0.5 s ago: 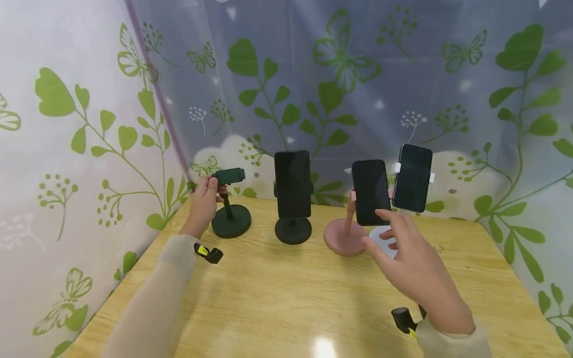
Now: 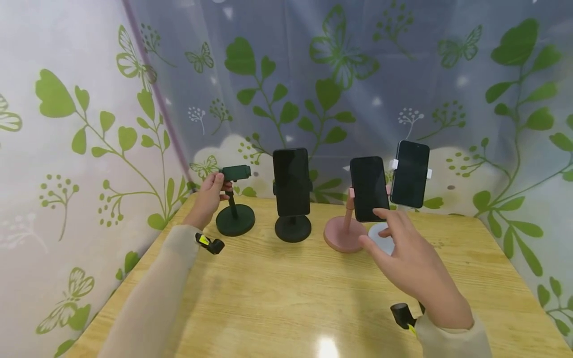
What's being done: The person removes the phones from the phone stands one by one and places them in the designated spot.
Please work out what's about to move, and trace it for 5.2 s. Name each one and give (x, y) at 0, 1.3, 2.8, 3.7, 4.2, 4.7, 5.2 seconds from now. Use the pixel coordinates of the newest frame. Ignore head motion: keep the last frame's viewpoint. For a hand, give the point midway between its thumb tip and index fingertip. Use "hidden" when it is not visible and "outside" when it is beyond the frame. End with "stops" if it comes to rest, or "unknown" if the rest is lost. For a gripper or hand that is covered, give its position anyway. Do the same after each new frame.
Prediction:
black phone stand: (293, 222) (293, 222) (293, 222) (287, 231) (282, 238) (290, 262) (302, 282)
black smartphone: (292, 182) (292, 182) (292, 182) (290, 192) (290, 196) (307, 218) (321, 235)
left hand: (229, 175) (237, 176) (278, 192) (284, 202) (283, 208) (292, 229) (301, 246)
right hand: (362, 219) (368, 216) (366, 216) (363, 220) (360, 221) (355, 224) (347, 240)

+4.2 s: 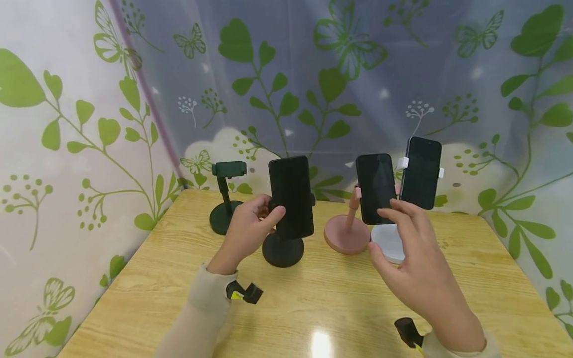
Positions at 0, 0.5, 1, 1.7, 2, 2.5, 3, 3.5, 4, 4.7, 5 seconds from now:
black phone stand: (284, 244) (294, 272) (308, 295) (315, 299) (316, 299) (317, 299) (317, 298) (319, 291) stops
black smartphone: (292, 197) (312, 223) (328, 243) (333, 250) (334, 250) (333, 249) (338, 248) stops
left hand: (284, 210) (295, 234) (306, 254) (313, 259) (313, 257) (305, 250) (311, 252) stops
right hand: (370, 227) (364, 229) (355, 246) (354, 255) (351, 254) (352, 255) (363, 257) (361, 252) (363, 254) stops

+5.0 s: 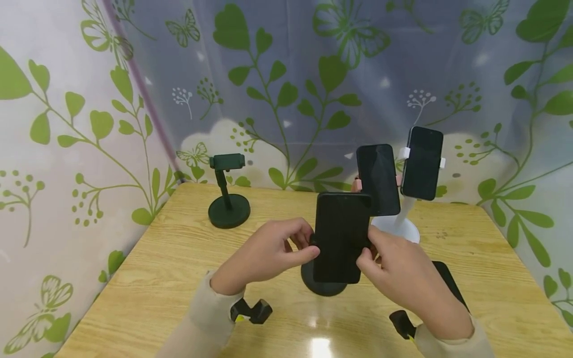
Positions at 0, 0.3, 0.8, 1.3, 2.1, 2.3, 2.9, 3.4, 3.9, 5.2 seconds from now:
black phone stand: (322, 285) (322, 286) (321, 286) (319, 286) (313, 282) stops
right hand: (366, 251) (366, 250) (361, 244) (345, 200) (324, 206) (325, 206) (320, 199) (313, 202) (321, 201) (323, 208)

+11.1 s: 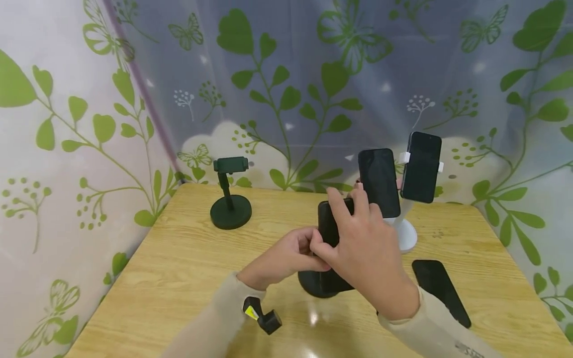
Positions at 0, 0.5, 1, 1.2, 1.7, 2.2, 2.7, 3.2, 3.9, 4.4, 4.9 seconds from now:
black smartphone: (346, 245) (347, 245) (347, 243) (345, 244) (346, 247) (345, 254) (345, 252) (344, 254) (344, 251) (345, 252) (344, 257)

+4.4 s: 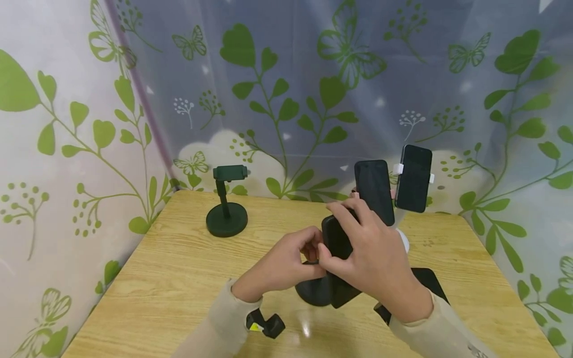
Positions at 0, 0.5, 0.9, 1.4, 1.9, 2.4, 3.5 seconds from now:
black phone stand: (317, 283) (317, 283) (322, 272) stops
black smartphone: (345, 258) (345, 262) (363, 272) (410, 271) (455, 274) (474, 279) (471, 301)
right hand: (323, 221) (328, 221) (354, 227) (414, 236) (454, 246) (460, 248) (440, 264)

